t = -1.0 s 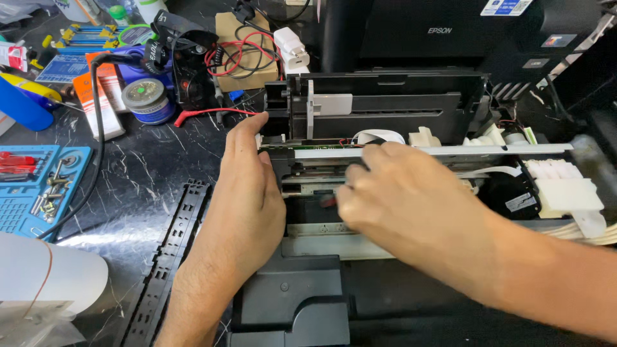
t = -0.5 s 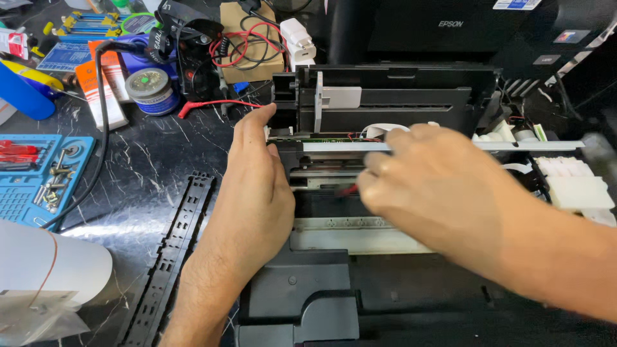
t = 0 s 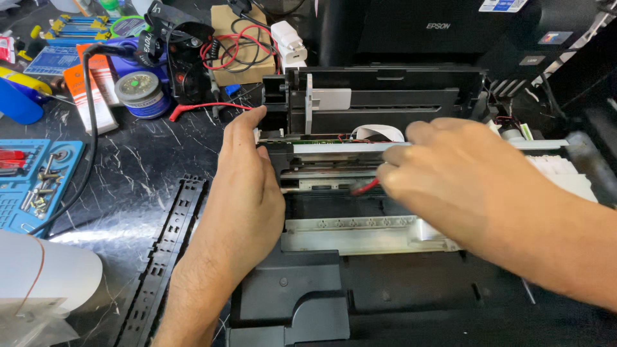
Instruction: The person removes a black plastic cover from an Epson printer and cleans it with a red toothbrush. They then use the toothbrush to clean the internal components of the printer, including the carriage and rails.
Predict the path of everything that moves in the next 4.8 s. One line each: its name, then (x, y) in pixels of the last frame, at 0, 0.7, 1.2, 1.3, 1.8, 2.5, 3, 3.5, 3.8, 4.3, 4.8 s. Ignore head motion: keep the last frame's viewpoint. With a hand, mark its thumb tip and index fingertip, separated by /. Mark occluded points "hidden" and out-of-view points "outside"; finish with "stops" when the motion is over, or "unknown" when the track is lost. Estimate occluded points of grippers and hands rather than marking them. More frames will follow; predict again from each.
red toothbrush: (370, 185) (366, 184) (420, 181) (445, 182) (494, 167) (499, 194) (407, 197) (432, 204) (409, 203) (353, 203) (357, 204)
left hand: (260, 161)/(264, 118) (261, 162)/(267, 118) (257, 165)/(266, 117) (258, 166)/(264, 118) (346, 250)/(373, 227) (349, 228)/(372, 223) (344, 151)/(355, 146) (406, 286)/(436, 239) (409, 301)/(440, 264) (429, 266)/(427, 257) (431, 265)/(430, 258)
right hand: (437, 188)/(418, 205) (427, 177)/(415, 201) (475, 183)/(464, 193) (476, 189)/(468, 184) (519, 180)/(512, 164) (528, 212)/(516, 190) (439, 202)/(432, 192) (444, 220)/(432, 208) (428, 221)/(434, 214) (425, 240)/(395, 215) (427, 245)/(402, 217)

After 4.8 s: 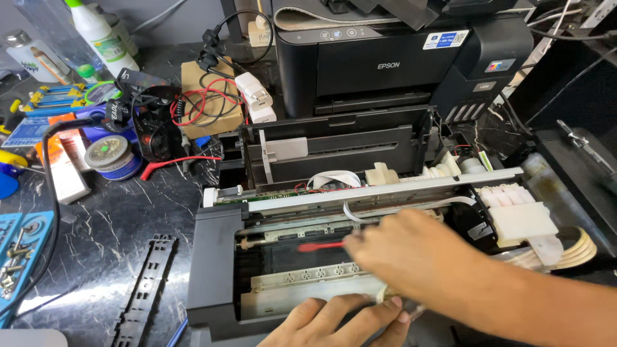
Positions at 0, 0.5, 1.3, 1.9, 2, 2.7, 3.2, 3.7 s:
red toothbrush: (333, 245) (348, 243) (374, 242) (386, 236) (380, 237) (412, 233) (449, 218) (413, 222)
left hand: (398, 315)/(397, 308) (373, 329)/(407, 320) outside/(404, 325) outside/(403, 325) outside/(403, 327) outside/(403, 328) outside/(402, 327) outside/(402, 328)
right hand: (406, 283)/(377, 256) (410, 262)/(389, 256) (434, 258)/(427, 262) (446, 243)/(443, 253) (446, 242)/(438, 251) (480, 234)/(463, 244) (535, 217)/(503, 233) (498, 220)/(469, 230)

